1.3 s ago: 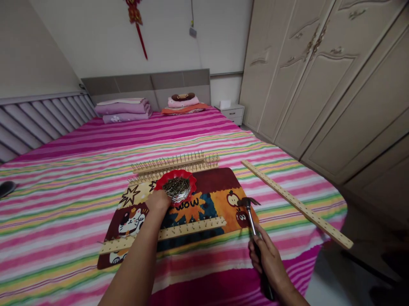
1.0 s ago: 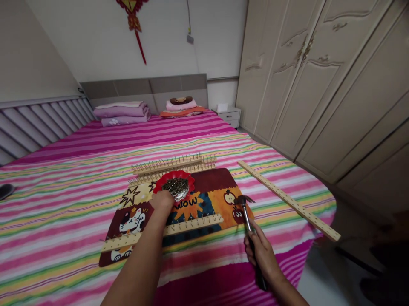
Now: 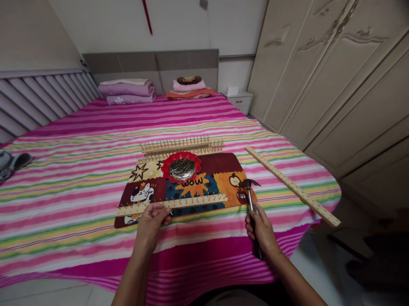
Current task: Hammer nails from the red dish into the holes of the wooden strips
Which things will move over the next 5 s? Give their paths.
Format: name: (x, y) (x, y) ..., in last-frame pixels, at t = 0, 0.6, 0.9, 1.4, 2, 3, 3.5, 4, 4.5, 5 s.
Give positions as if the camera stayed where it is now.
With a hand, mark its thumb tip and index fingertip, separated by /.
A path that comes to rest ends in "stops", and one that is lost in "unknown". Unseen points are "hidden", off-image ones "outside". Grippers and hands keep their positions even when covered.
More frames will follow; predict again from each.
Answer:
claw hammer with black grip: (252, 213) (252, 213) (253, 213) (252, 213) (199, 225) (200, 224) (238, 233) (282, 231) (285, 224) (273, 223)
wooden strip partly filled with nails: (173, 204) (173, 204) (173, 204) (173, 204) (173, 204) (173, 204) (172, 204) (188, 203) (198, 201) (200, 201)
small metal nail: (170, 214) (168, 206) (172, 203) (174, 202) hidden hidden hidden hidden hidden hidden
left hand: (171, 208)/(164, 207) (169, 207)/(166, 204) (172, 204)/(171, 203) (173, 204)/(174, 203) (173, 205)/(175, 206) (173, 206)/(176, 206) (129, 215)/(122, 208) (144, 215)/(139, 208) (148, 216)/(143, 205) (181, 176)/(182, 175)
right hand: (250, 210)/(250, 200) (250, 210)/(250, 200) (251, 210)/(250, 200) (250, 210)/(250, 199) (198, 226)/(192, 212) (200, 226)/(193, 210) (239, 235)/(237, 215) (278, 227)/(277, 210) (281, 218)/(282, 208) (272, 217)/(273, 211)

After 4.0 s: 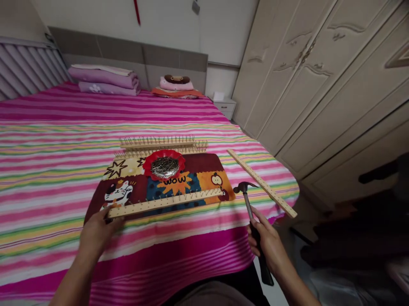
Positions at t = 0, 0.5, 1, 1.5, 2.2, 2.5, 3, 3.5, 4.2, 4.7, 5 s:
claw hammer with black grip: (253, 223) (255, 217) (247, 217) (246, 215) (248, 216) (248, 216) (247, 217) (222, 219) (207, 219) (224, 245) (224, 245)
wooden strip partly filled with nails: (169, 201) (180, 200) stops
left hand: (120, 214)/(114, 207) (124, 215)/(119, 204) (163, 174)/(165, 173) (167, 172)/(168, 175) (177, 198)/(174, 198) (179, 197)/(177, 197) (178, 198)/(177, 198) (179, 200)/(181, 199) (179, 201)/(181, 200) (164, 177)/(166, 176) (165, 176)/(167, 176)
right hand: (250, 218)/(250, 205) (252, 212)/(254, 204) (246, 212)/(247, 206) (246, 211)/(246, 212) (246, 213)/(247, 212) (246, 213)/(248, 211) (246, 213)/(247, 212) (222, 217)/(218, 202) (205, 219)/(201, 206) (226, 248)/(219, 234) (226, 246)/(218, 235)

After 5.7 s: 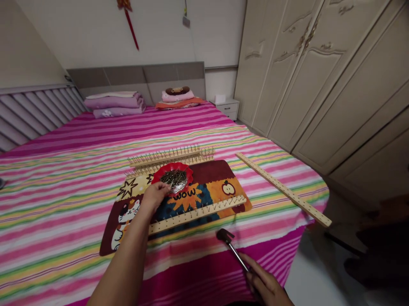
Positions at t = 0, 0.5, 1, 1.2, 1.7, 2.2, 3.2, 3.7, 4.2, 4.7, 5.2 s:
claw hammer with black grip: (244, 267) (244, 267) (243, 268) (243, 268) (243, 267) (243, 270) (234, 263) (211, 244) (240, 274) (243, 272) (244, 273)
small metal nail: hidden (167, 191) (167, 191) (170, 190) (173, 196) (180, 218) (185, 216) hidden hidden hidden hidden
left hand: (171, 187)/(169, 189) (169, 191)/(167, 187) (167, 189)/(165, 187) (167, 188)/(166, 185) (165, 197)/(167, 194) (182, 219)/(178, 216) (184, 218)/(185, 216) (185, 220)/(188, 219) (167, 210)/(170, 207) (174, 189)/(171, 189) (172, 186)/(171, 193)
right hand: (246, 268)/(236, 253) (246, 271)/(235, 253) (245, 271)/(235, 253) (246, 271)/(236, 252) (246, 272)/(236, 254) (245, 274)/(235, 254) (234, 266)/(225, 244) (207, 248)/(201, 230) (241, 275)/(230, 257) (245, 276)/(234, 258) (245, 277)/(234, 258)

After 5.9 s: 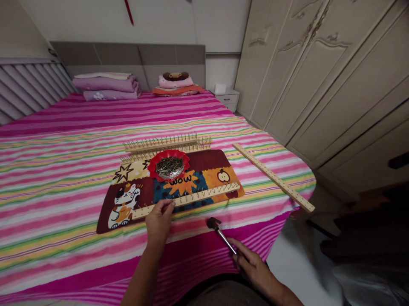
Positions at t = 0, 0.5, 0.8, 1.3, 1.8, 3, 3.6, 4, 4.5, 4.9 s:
claw hammer with black grip: (233, 250) (230, 251) (211, 229) (207, 230) (230, 248) (229, 245) (229, 245) (229, 246) (230, 247) (221, 250)
small metal nail: hidden hidden hidden hidden hidden (151, 177) (165, 203) stops
left hand: (174, 203)/(173, 203) (173, 204)/(174, 204) (173, 205)/(175, 205) (173, 205)/(175, 205) (159, 181)/(162, 180) (151, 176)/(148, 176) (163, 203)/(163, 202) (161, 203)/(161, 203) (164, 203)/(164, 203) (167, 206)/(167, 205)
right hand: (233, 254)/(225, 238) (230, 254)/(221, 238) (208, 230)/(204, 213) (206, 232)/(199, 214) (233, 247)/(224, 235) (233, 246)/(225, 233) (232, 249)/(225, 235) (232, 249)/(224, 235) (231, 250)/(224, 235) (221, 255)/(212, 236)

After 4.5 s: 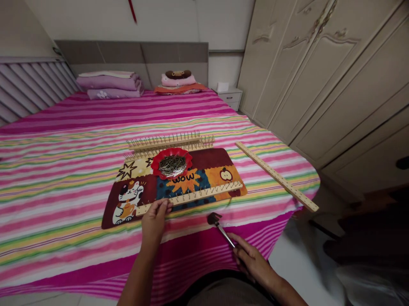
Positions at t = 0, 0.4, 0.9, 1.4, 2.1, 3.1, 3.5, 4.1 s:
claw hammer with black grip: (232, 245) (224, 248) (200, 225) (222, 242) (233, 242) (232, 244) stops
left hand: (167, 201)/(167, 200) (170, 203)/(170, 202) (171, 204)/(173, 204) (169, 204)/(171, 202) (170, 175)/(172, 176) (157, 210)/(155, 205) (162, 203)/(159, 204) (164, 204)/(164, 205)
right hand: (234, 247)/(226, 233) (224, 252)/(214, 234) (199, 226)/(189, 210) (222, 244)/(213, 226) (235, 241)/(226, 231) (234, 245)/(227, 231) (235, 245)/(227, 232) (232, 248)/(225, 232)

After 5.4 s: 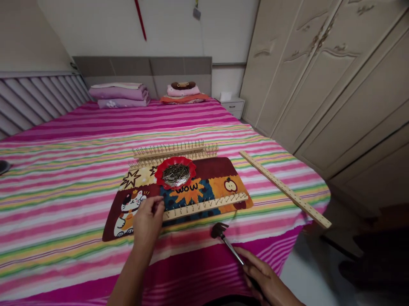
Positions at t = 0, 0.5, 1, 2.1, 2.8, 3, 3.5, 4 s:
claw hammer with black grip: (241, 262) (243, 259) (244, 259) (243, 264) (190, 240) (182, 242) (230, 269) (240, 263)
left hand: (162, 202)/(163, 199) (171, 182)/(173, 184) unknown
right hand: (242, 263)/(233, 246) (245, 257)/(234, 245) (244, 259)/(236, 243) (243, 262)/(236, 246) (192, 245)/(182, 222) (183, 244)/(172, 225) (231, 272)/(218, 252) (243, 262)/(232, 249)

